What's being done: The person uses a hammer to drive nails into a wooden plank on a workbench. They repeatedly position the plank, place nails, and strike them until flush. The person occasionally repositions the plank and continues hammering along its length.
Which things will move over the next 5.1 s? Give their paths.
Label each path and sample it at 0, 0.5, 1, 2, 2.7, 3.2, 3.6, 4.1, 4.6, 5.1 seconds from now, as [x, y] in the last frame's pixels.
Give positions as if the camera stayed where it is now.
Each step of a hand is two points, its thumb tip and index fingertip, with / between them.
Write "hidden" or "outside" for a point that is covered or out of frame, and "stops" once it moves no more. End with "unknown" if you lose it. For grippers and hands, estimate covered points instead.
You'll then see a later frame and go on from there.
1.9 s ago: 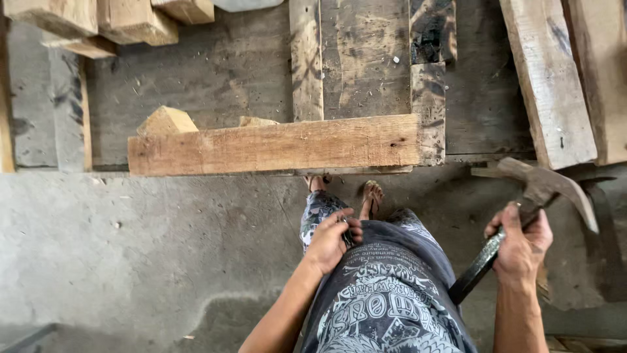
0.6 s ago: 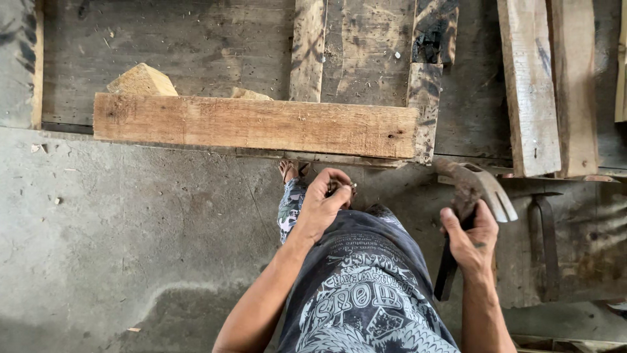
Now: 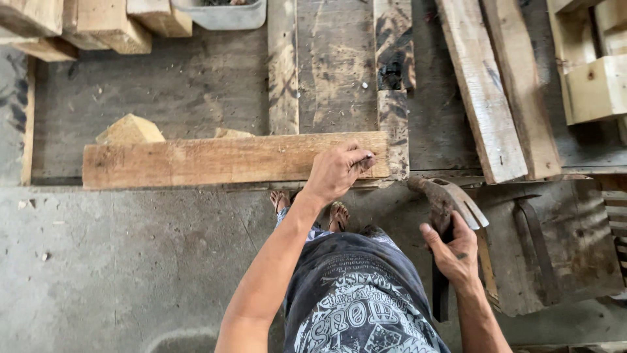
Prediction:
claw hammer: [443, 230] [445, 215] [453, 210] [428, 207] [410, 256] [426, 236] [425, 214] [379, 221] [382, 214] [443, 198]
reddish-brown wooden plank: [235, 160] [235, 160] [235, 160] [235, 160] [226, 159] [228, 153] [228, 148] [240, 149] stops
steel nail: [369, 157] [367, 162] [369, 165] [359, 168] [361, 141] stops
left hand: [370, 162]/[372, 158] [350, 166]/[368, 163] [353, 168]/[369, 161] [362, 171]/[365, 163] [338, 164]/[317, 144] [355, 158]/[329, 142] [348, 150]/[327, 135] [330, 149]/[312, 134] [332, 150]/[314, 134] [357, 152]/[328, 141]
right hand: [424, 225]/[430, 218] [428, 217]/[432, 210] [424, 216]/[435, 191] [411, 206]/[419, 204] [396, 244]/[405, 246] [408, 227]/[415, 217] [418, 201]/[414, 200] [380, 194]/[371, 198] [379, 188]/[371, 194] [432, 197]/[435, 194]

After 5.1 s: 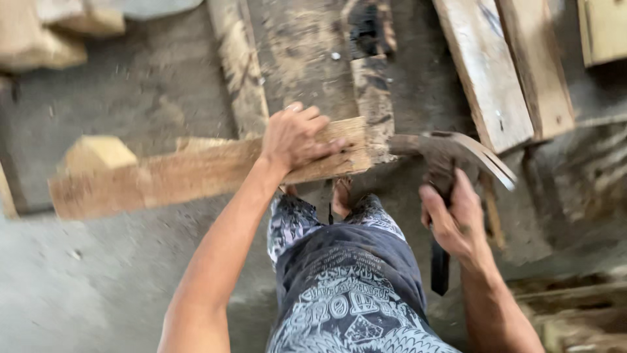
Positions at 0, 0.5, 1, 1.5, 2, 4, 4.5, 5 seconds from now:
claw hammer: [441, 191] [436, 169] [428, 178] [428, 179] [425, 180] hidden outside outside
reddish-brown wooden plank: [211, 172] [207, 161] [204, 163] [206, 164] [208, 165] hidden [107, 105] [20, 79]
pale wooden block: [98, 154] [98, 154] [98, 154] [98, 154] [98, 154] [98, 154] [98, 154] outside
left hand: [344, 146]/[312, 135] [371, 133]/[336, 118] [372, 135]/[335, 117] [359, 108]/[342, 109] [372, 115]/[339, 117] [83, 233]/[97, 237] outside outside
right hand: [428, 192]/[432, 186] [425, 182]/[433, 167] [414, 181]/[425, 163] [420, 177]/[420, 155] [417, 174]/[433, 153] unknown

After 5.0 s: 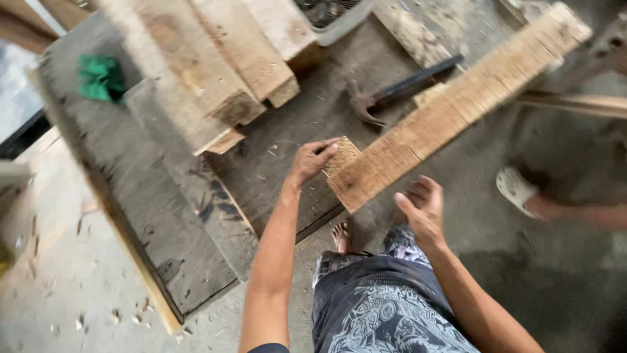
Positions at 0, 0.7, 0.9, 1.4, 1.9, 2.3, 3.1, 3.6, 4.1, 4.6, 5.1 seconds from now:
reddish-brown wooden plank: [460, 106] [341, 159] [308, 165] [221, 191] [180, 140] [155, 175] [104, 216] [105, 178] [106, 192] stops
left hand: [336, 150]/[339, 143] [252, 192]/[264, 184] [226, 201]/[239, 194] [148, 232]/[164, 216] [123, 180]/[134, 166] [111, 198]/[125, 185] [70, 232]/[84, 223] [62, 197]/[77, 183] [73, 203]/[90, 191] [68, 204]/[90, 192] [75, 204]/[98, 194]
right hand: [397, 198]/[417, 178] [274, 215]/[315, 195] [242, 222]/[281, 200] [201, 206]/[213, 201] [149, 175]/[175, 167] [123, 220]/[140, 212] [81, 254]/[97, 247] [87, 213]/[103, 206] [87, 220]/[104, 213] [85, 221]/[102, 212] [82, 221]/[101, 212]

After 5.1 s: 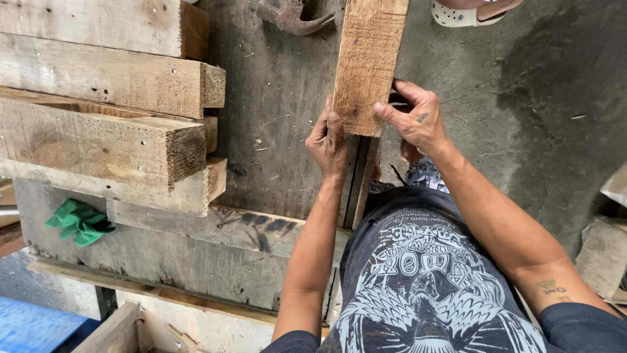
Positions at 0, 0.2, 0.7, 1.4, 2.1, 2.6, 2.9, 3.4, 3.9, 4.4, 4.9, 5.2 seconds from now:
claw hammer: [294, 14] [294, 14] [294, 14] [294, 14] [294, 14] [294, 14] [294, 14] outside outside outside outside outside
reddish-brown wooden plank: [370, 57] [366, 47] [354, 12] outside outside outside outside outside outside outside outside outside
handful of nails: hidden hidden hidden hidden hidden [341, 105] [377, 38] outside outside [403, 4] [350, 78] [349, 72]
left hand: [335, 115]/[330, 99] [333, 112]/[329, 97] [335, 112]/[325, 95] [345, 111]/[338, 92] [340, 107]/[334, 92] [334, 90]/[335, 76] [385, 33]/[386, 25] outside outside outside [331, 59]/[338, 53] [336, 55]/[342, 50]
right hand: [375, 107]/[377, 87] [375, 104]/[377, 85] [369, 102]/[374, 84] [383, 100]/[388, 78] [377, 101]/[380, 83] [384, 93]/[389, 76] [402, 59]/[406, 46] outside outside outside outside outside

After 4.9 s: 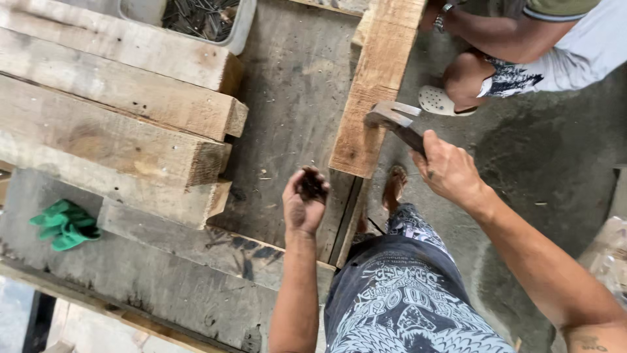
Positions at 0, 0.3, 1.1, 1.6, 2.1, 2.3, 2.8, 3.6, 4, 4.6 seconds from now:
claw hammer: [411, 137] [408, 137] [379, 148] [387, 150] [397, 154] [436, 172] [454, 204] [410, 164] [454, 165] [503, 140]
reddish-brown wooden plank: [380, 74] [380, 74] [380, 74] [380, 74] [380, 74] [380, 74] [380, 74] [378, 83] [382, 83] [394, 66]
handful of nails: [312, 185] [311, 181] [296, 179] hidden hidden hidden hidden hidden hidden hidden
steel nail: hidden hidden [316, 166] [352, 158] [358, 155] [366, 153] [366, 155] [374, 151] stops
left hand: [300, 171]/[305, 169] [304, 169]/[308, 167] [316, 170]/[318, 164] [351, 161]/[352, 153] [358, 161]/[358, 151] [364, 160]/[365, 151] [365, 163]/[367, 153] [349, 142]/[337, 132] [357, 143]/[343, 124] [364, 136]/[348, 119]
right hand: [413, 154]/[426, 144] [407, 154]/[422, 144] [387, 165]/[397, 162] [390, 165]/[404, 158] [393, 169]/[402, 165] [423, 192]/[437, 180] [425, 209]/[441, 190] [409, 181]/[423, 174] [443, 180]/[454, 176] [493, 170]/[503, 167]

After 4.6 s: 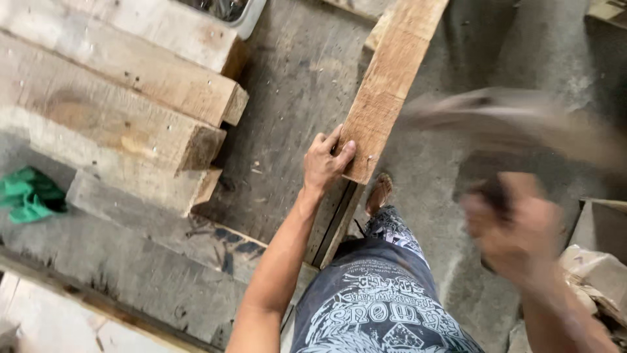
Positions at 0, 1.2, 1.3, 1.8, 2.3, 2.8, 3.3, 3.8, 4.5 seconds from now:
claw hammer: [490, 167] [536, 200] [418, 184] [408, 189] [400, 185] [435, 202] [424, 213] [421, 216] [417, 178]
handful of nails: hidden hidden hidden hidden hidden [288, 182] [298, 173] [303, 161] [327, 150]
steel nail: hidden hidden hidden hidden hidden hidden hidden [314, 159] [340, 138]
left hand: [354, 144]/[340, 124] [354, 144]/[342, 125] [354, 145]/[343, 125] [354, 143]/[343, 123] [349, 142]/[338, 124] [286, 168]/[292, 162] [299, 153]/[301, 147] [313, 163]/[314, 157] [340, 140]/[343, 134]
right hand: [479, 197]/[488, 195] [463, 205]/[466, 203] [408, 195]/[420, 196] [402, 194]/[408, 184] [395, 195]/[407, 189] [423, 205]/[422, 212] [413, 220]/[412, 231] [411, 218]/[412, 226] [404, 193]/[412, 195]

